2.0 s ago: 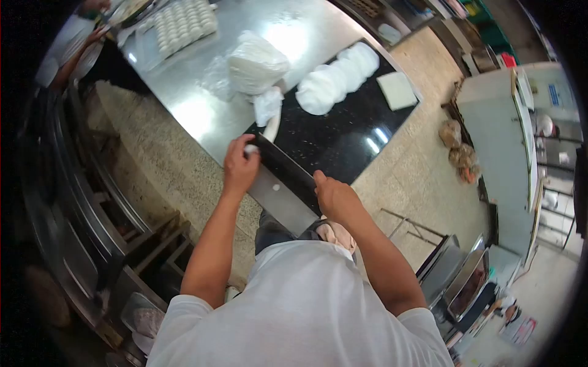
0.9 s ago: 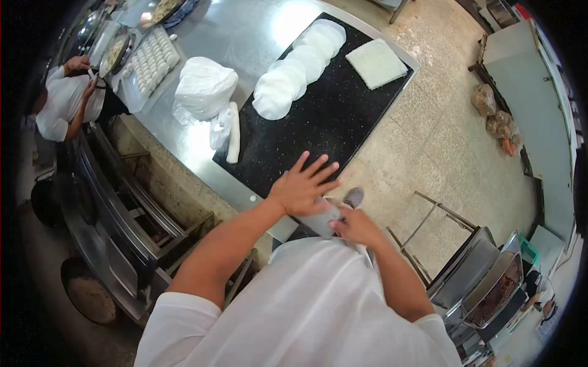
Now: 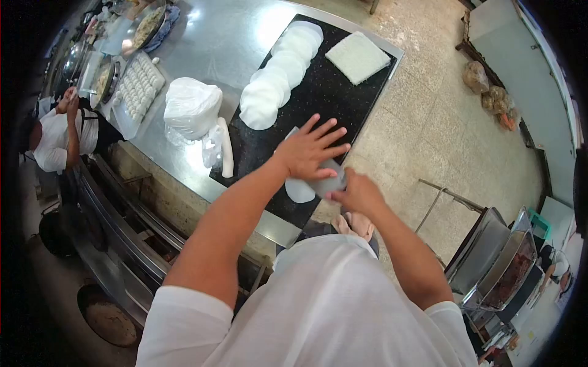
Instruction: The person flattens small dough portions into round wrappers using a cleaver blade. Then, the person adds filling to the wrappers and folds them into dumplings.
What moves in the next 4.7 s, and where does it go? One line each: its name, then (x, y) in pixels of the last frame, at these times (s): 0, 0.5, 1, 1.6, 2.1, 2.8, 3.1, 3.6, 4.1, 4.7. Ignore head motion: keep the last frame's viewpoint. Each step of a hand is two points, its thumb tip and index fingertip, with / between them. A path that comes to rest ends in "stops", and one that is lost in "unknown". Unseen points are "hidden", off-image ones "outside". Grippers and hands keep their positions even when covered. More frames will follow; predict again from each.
cleaver with black handle: (318, 171) (320, 168) (325, 164) (322, 194) (343, 164) (293, 190) (327, 176) (373, 78) (232, 181) (366, 189)
small dough portion / round wrapper: (300, 188) (300, 188) (300, 188) (302, 194) (308, 181) (296, 190) (255, 124) (253, 120) stops
left hand: (333, 172)/(348, 144) (340, 167)/(350, 139) (345, 161)/(355, 131) (341, 191)/(353, 161) (345, 140)/(339, 112) (294, 182)/(292, 170) (239, 122)/(235, 115) (232, 169)/(220, 167) (227, 175)/(220, 172) (318, 201)/(317, 180)
right hand: (331, 198)/(345, 180) (336, 198)/(352, 174) (338, 193)/(353, 172) (333, 215)/(346, 196) (344, 196)/(363, 185) (320, 209)/(326, 191) (363, 194)/(366, 185) (376, 103)/(377, 108) (264, 200)/(268, 195) (383, 221)/(386, 221)

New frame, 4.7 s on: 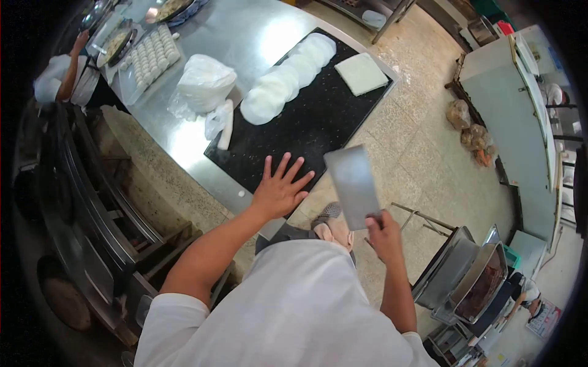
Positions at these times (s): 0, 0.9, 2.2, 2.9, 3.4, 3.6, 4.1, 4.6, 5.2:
cleaver with black handle: (353, 185) (306, 181) (311, 182) (319, 180) (325, 184) (331, 157) (299, 174) (299, 178) (342, 148)
white dough log: (227, 127) (227, 127) (227, 127) (227, 127) (227, 127) (227, 127) (227, 127) (227, 127) (224, 113)
small dough portion / round wrapper: hidden hidden hidden (299, 184) (297, 167) (299, 172) (297, 175) (296, 183) (250, 111)
left hand: (307, 192)/(308, 172) (327, 180)/(338, 156) (328, 183)/(341, 161) (338, 186)/(352, 165) (339, 192)/(353, 171) (350, 157)/(363, 133) (275, 160)/(273, 139) (298, 170)/(300, 163) (230, 111)/(224, 108)
right hand: (367, 215)/(369, 216) (326, 195)/(332, 193) (320, 209)/(333, 194) (323, 210)/(339, 198) (326, 211)/(341, 198) (337, 181)/(354, 166) (302, 209)/(319, 201) (306, 210)/(320, 199) (360, 176)/(364, 169)

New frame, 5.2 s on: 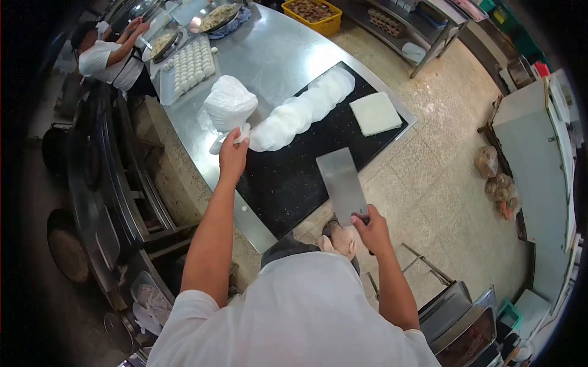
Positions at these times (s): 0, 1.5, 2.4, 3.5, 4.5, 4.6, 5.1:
cleaver with black handle: (342, 185) (265, 189) (368, 147) (324, 190) (328, 208) (335, 208) (324, 200)
white dough log: (242, 135) (243, 156) stops
small dough portion / round wrapper: hidden (226, 178) hidden (305, 193) (313, 175) (314, 177) (315, 172)
left hand: (246, 135)/(242, 130) (229, 174)/(229, 176) (341, 186)/(347, 161) (339, 194)/(355, 175) (339, 210)/(357, 193) (346, 219)/(366, 204) (337, 207)/(356, 188)
right hand: (353, 215)/(359, 209) (296, 215)/(298, 211) (374, 172)/(373, 179) (328, 214)/(343, 207) (329, 230)/(345, 219) (336, 227)/(356, 212) (328, 225)/(344, 213)

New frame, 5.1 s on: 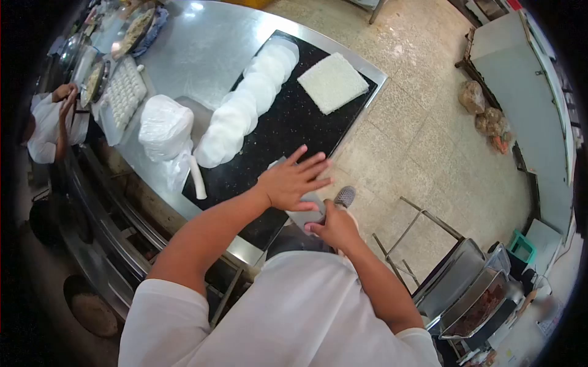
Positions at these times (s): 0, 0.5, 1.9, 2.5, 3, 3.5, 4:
cleaver with black handle: (298, 200) (314, 145) (285, 216) (302, 213) (391, 232) (389, 238) (411, 264)
small dough portion / round wrapper: (278, 172) (285, 183) (221, 173) (212, 160) stops
left hand: (314, 205)/(330, 178) (286, 127)/(274, 100) (203, 163)/(205, 159) (263, 188)/(273, 192) (369, 250)/(357, 249) (340, 265)/(325, 259) (352, 311)/(364, 299)
right hand: (309, 225)/(325, 205) (321, 184)/(338, 173) (296, 246)/(309, 238) (316, 249)/(325, 240) (379, 267)/(382, 264) (366, 271)/(365, 269) (373, 304)/(372, 295)

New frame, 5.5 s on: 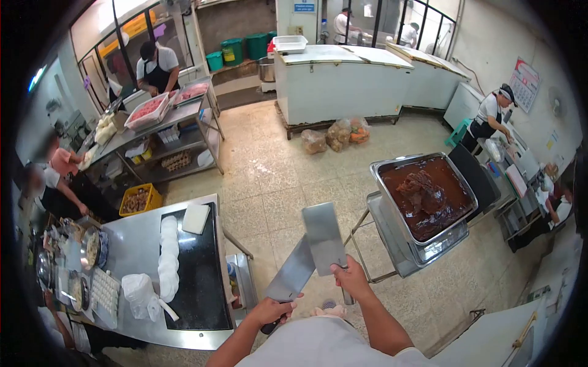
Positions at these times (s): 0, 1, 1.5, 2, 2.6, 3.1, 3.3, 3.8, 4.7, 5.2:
cleaver with black handle: (293, 271) (292, 279) (290, 279) (275, 279) (279, 278) (288, 275) (290, 274) (295, 274) (279, 253) (289, 249)
all-steel cleaver: (324, 238) (313, 254) (310, 258) (290, 259) (290, 256) (294, 258) (302, 251) (303, 255) (319, 241) (294, 260)
left hand: (294, 303)/(299, 293) (289, 307)/(298, 296) (288, 307)/(296, 295) (272, 309)/(282, 297) (274, 306)/(285, 296) (287, 300)/(297, 292) (290, 300)/(298, 292) (290, 301)/(299, 291) (252, 272)/(251, 261) (258, 272)/(256, 261)
right hand: (331, 264)/(332, 262) (332, 275)/(338, 270) (331, 281)/(340, 275) (312, 279)/(320, 273) (312, 279)/(317, 272) (315, 278)/(320, 274) (319, 274)/(322, 271) (320, 276)/(326, 271) (326, 269)/(336, 266) (313, 283)/(323, 279)

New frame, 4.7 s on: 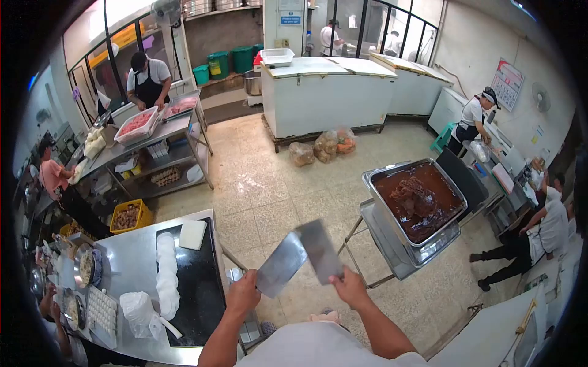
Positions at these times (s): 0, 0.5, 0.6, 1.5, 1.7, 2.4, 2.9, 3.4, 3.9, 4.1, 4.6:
cleaver with black handle: (281, 264) (291, 260) (287, 265) (293, 271) (301, 275) (303, 278) (296, 279) (292, 270) (263, 257) (259, 262) (272, 245)
all-steel cleaver: (320, 250) (297, 270) (317, 245) (306, 277) (335, 241) (314, 268) (363, 245) (380, 238) hidden hidden hidden
left hand: (256, 285)/(254, 274) (262, 285)/(259, 273) (264, 285)/(261, 274) (266, 289)/(267, 277) (271, 296)/(273, 284) (275, 295)/(277, 279) (277, 303)/(280, 291) (294, 297)/(290, 287) (274, 281)/(280, 273) (248, 285)/(254, 289) (214, 271)/(220, 276)
right hand: (329, 276)/(337, 273) (318, 291)/(326, 286) (328, 269)/(337, 267) (325, 299)/(331, 292) (344, 265)/(350, 264) (336, 286)/(343, 282) (371, 266)/(375, 265) (382, 257)/(388, 249) (286, 307)/(276, 290) (273, 294)/(265, 283) (288, 258)/(282, 253)

